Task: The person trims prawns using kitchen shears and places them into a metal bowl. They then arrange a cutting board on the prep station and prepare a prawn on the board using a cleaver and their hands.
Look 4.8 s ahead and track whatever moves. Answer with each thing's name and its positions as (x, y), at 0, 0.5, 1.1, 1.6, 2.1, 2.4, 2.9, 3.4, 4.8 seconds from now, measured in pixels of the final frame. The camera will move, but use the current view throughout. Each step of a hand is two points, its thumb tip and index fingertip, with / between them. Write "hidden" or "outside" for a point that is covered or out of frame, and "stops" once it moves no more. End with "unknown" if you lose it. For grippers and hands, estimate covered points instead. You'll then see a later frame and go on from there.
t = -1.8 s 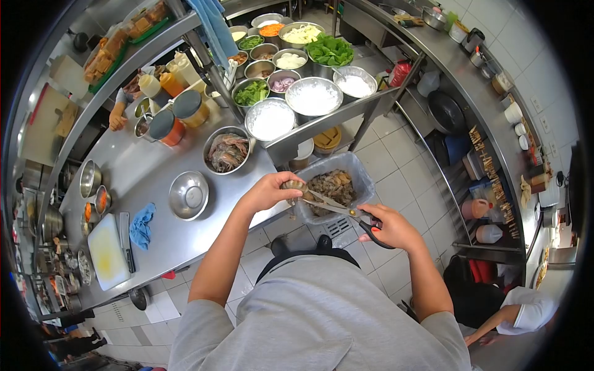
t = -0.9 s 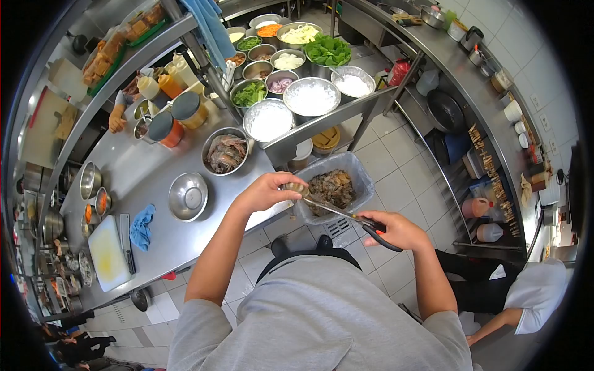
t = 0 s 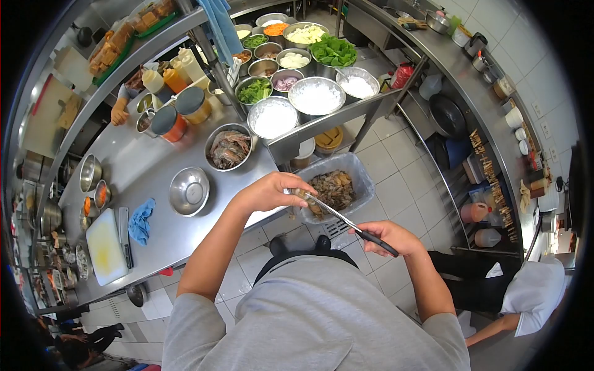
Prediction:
raw whole prawn: (299, 195) (300, 194) (302, 195) (302, 191) (299, 193) (299, 197) (296, 193) (292, 193) (289, 185)
left hand: (306, 209)/(314, 195) (305, 202)/(311, 192) (310, 206)/(317, 194) (303, 198)/(310, 186) (303, 202)/(310, 191) (308, 209)/(314, 198) (305, 205)/(310, 193) (300, 201)/(304, 192) (298, 198)/(303, 186)

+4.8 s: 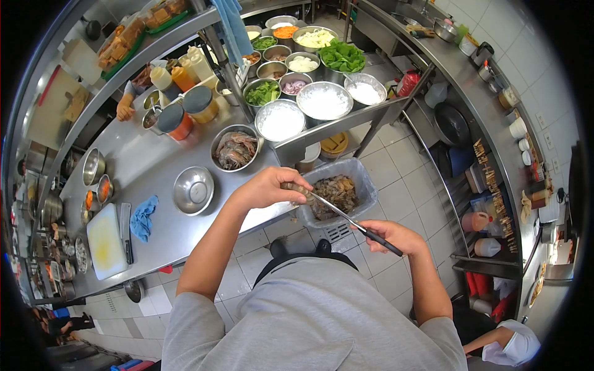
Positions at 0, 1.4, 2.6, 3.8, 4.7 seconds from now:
raw whole prawn: (296, 189) (298, 191) (297, 194) (301, 204) (303, 204)
left hand: (304, 202)/(309, 190) (305, 204)/(312, 193) (307, 201)/(312, 194) (309, 213)/(311, 206) (309, 212)/(312, 205)
right hand: (364, 252)/(352, 226) (364, 253)/(353, 230) (361, 253)/(348, 231) (357, 255)/(346, 235) (354, 254)/(343, 234)

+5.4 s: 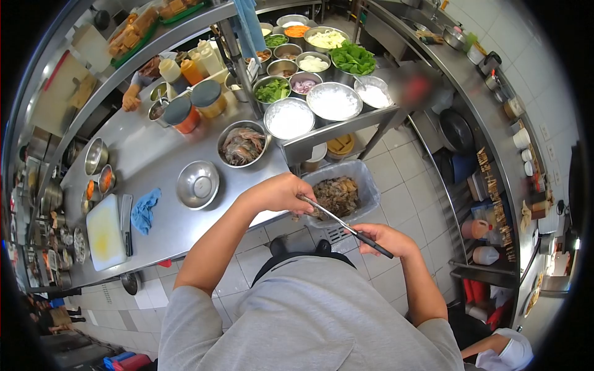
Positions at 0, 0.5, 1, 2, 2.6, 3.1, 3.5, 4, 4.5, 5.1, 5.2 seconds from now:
kitchen shears with black and red handles: (350, 229) (347, 232) (331, 214) (290, 210) (370, 205) (393, 206) (334, 196) (213, 228) (181, 260) (183, 145) (189, 95)
raw whole prawn: (305, 203) (298, 205) (264, 188) hidden hidden hidden hidden hidden hidden hidden hidden
empty steel bowl: (198, 185) (198, 185) (198, 185) (200, 197) (296, 211) (321, 204) (254, 218) (162, 208) stops
left hand: (311, 211)/(312, 206) (301, 212)/(301, 205) (252, 179)/(256, 176) (181, 199)/(184, 190) (276, 197)/(279, 200) (306, 188)/(301, 194) (229, 223)/(229, 215) (162, 250)/(152, 247) (180, 267)/(176, 259) (175, 212)/(176, 202) (170, 211)/(172, 204)
right hand: (356, 252)/(346, 232) (350, 254)/(345, 235) (324, 236)/(324, 219) (285, 229)/(288, 214) (365, 222)/(363, 209) (388, 221)/(386, 210) (338, 217)/(335, 199) (224, 240)/(219, 224) (172, 245)/(177, 239) (171, 148)/(176, 146) (177, 100)/(181, 100)

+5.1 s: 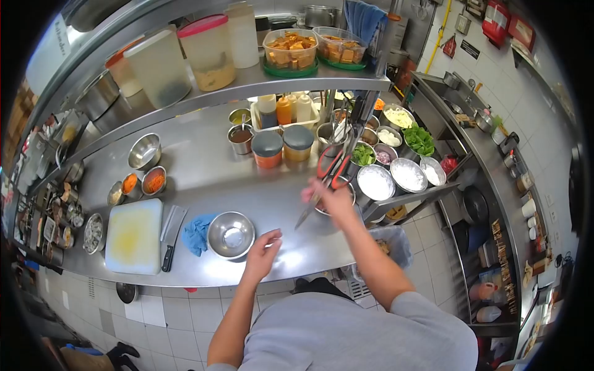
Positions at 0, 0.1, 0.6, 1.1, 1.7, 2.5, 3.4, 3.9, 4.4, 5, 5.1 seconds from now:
kitchen shears with black and red handles: (325, 184) (342, 142) (345, 140) hidden hidden hidden hidden hidden hidden hidden hidden
empty steel bowl: (231, 235) (231, 235) (231, 235) (231, 235) (231, 235) (231, 235) (231, 235) (231, 235) (231, 235) (228, 234) (215, 225)
steel bowl of whole prawns: (336, 195) (336, 195) (336, 195) (331, 195) (288, 190) (140, 218) (134, 217) (134, 217) (135, 217) (119, 225) (120, 226)
left hand: (280, 243)/(279, 233) (270, 241)/(271, 234) (242, 253)/(243, 248) (195, 262)/(195, 260) (161, 307)/(162, 304) (139, 265)/(142, 260) (139, 281)/(137, 273) (133, 304)/(132, 299) (121, 227)/(124, 227) (109, 235)/(109, 235) (108, 234)/(107, 233)
right hand: (314, 182)/(310, 182) (332, 142)/(328, 143) (342, 134)/(339, 137) (340, 211)/(346, 209) (301, 202)/(300, 202) (147, 219)/(149, 218) (170, 262)/(170, 250) (172, 252)/(179, 235) (176, 255)/(184, 248) (218, 262)/(224, 255) (213, 245)/(216, 245)

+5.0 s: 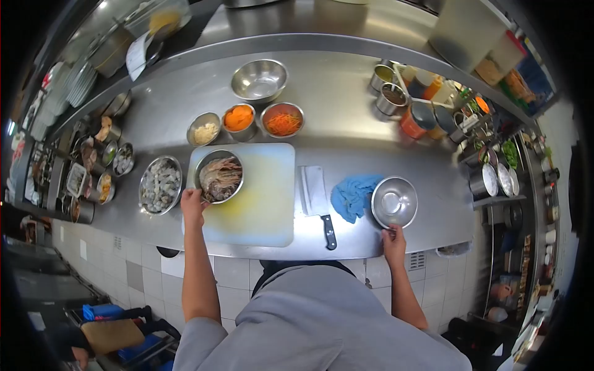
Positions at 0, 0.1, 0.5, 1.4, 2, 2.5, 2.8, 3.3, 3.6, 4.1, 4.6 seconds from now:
empty steel bowl: (394, 202) (380, 190) (338, 153) stops
cleaver with black handle: (317, 201) (317, 201) (317, 201) (318, 204) (322, 207) (317, 238) (308, 227) (304, 225) (303, 223) (300, 224) (295, 226)
raw whole prawn: hidden hidden hidden (217, 180) (262, 213) (272, 206) (271, 200) stops
left hand: (200, 190)/(199, 191) (198, 189)/(194, 186) (196, 190)/(194, 182) (214, 188)/(209, 176) (256, 222)/(254, 212) (274, 224)/(270, 208) (273, 220)/(271, 206) (269, 218)/(269, 205) stops
right hand: (384, 232)/(390, 225) (382, 214)/(384, 213) (345, 173)/(345, 171) (323, 228)/(334, 217) (328, 230)/(335, 219) (328, 249)/(325, 233) (321, 240)/(321, 221) (317, 236)/(317, 216) (315, 234)/(315, 215) (310, 235)/(311, 215) (305, 241)/(308, 220)

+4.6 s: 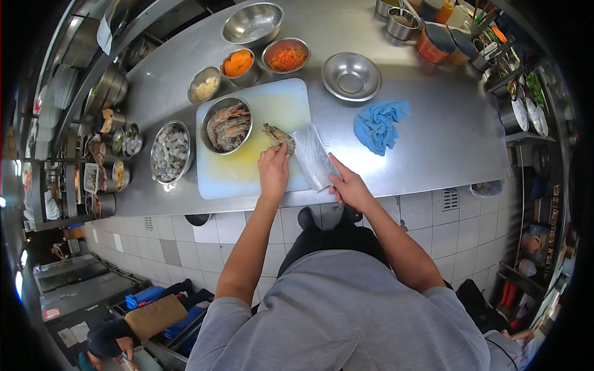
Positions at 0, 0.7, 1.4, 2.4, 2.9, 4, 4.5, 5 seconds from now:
cleaver with black handle: (318, 165) (319, 177) (313, 182) (311, 188) (309, 195) (348, 155) (341, 157) (341, 157)
raw whole prawn: (282, 138) (283, 141) (279, 144) (277, 144) (276, 144) (269, 143) (276, 172) (282, 170)
left hand: (288, 156)/(286, 145) (280, 161)/(280, 153) (281, 164)/(281, 158) (281, 166)/(278, 164) (281, 165)/(279, 164) (285, 154)/(273, 140) (286, 179)/(281, 161) (290, 185)/(278, 164)
right hand: (331, 179)/(331, 156) (330, 191)/(332, 167) (326, 198)/(328, 174) (322, 202)/(325, 178) (321, 210)/(324, 185) (356, 167)/(362, 146) (283, 170)/(285, 164) (288, 175)/(290, 166)

